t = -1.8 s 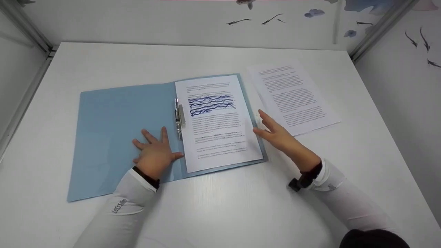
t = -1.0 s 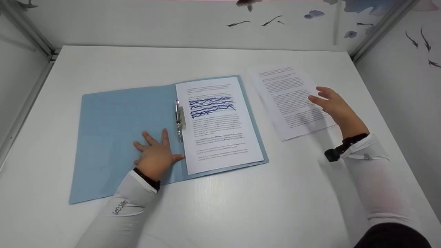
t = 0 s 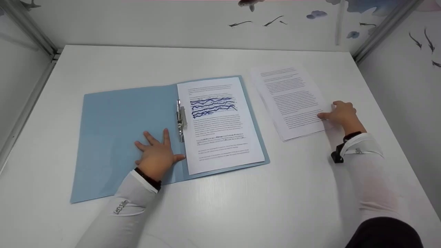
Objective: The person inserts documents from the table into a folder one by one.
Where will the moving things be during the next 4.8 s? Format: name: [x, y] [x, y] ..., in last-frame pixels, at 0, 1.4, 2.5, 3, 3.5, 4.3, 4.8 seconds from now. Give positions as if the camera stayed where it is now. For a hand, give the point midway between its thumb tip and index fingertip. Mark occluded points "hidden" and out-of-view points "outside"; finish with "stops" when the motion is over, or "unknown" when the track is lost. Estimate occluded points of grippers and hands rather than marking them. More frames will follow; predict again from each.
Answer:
printed paper sheet: [292, 100] [301, 95] [275, 82] [242, 99] [227, 112] [219, 119] [219, 123]
right hand: [329, 111] [342, 110] [318, 109] [287, 123] [270, 133] [261, 138] [261, 136]

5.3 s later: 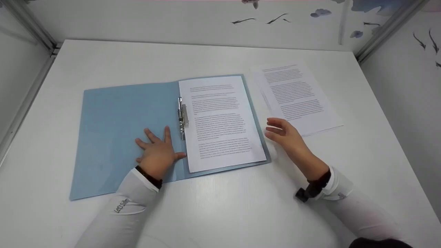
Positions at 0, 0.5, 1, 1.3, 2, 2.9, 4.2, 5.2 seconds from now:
printed paper sheet: [296, 99] [296, 99] [296, 99] [296, 99] [295, 99] [294, 97] [296, 88] [288, 73]
right hand: [270, 128] [288, 115] [314, 102] [326, 104] [329, 111] [331, 112] [340, 102] [329, 97]

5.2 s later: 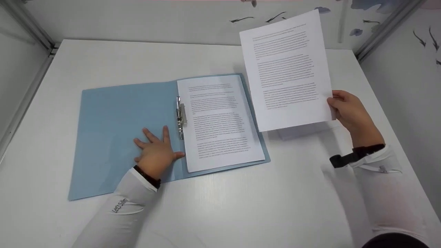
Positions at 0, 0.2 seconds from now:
printed paper sheet: [287, 72] [276, 74]

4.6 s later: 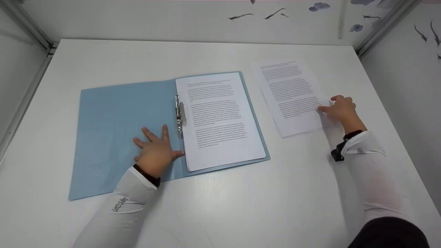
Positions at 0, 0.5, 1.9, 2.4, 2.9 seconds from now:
printed paper sheet: [294, 95] [293, 95] [294, 93] [293, 84] [295, 69]
right hand: [327, 105] [328, 110] [331, 107] [334, 102] [334, 95]

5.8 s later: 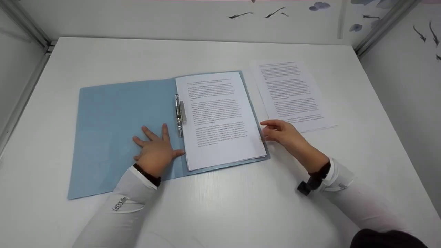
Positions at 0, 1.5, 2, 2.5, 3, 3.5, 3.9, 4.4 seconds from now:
printed paper sheet: [292, 95] [292, 95] [291, 95] [292, 94] [295, 93] [293, 90] [296, 82] [281, 76]
right hand: [265, 129] [330, 110] [328, 112] [329, 113] [333, 112] [332, 109] [333, 102] [320, 99]

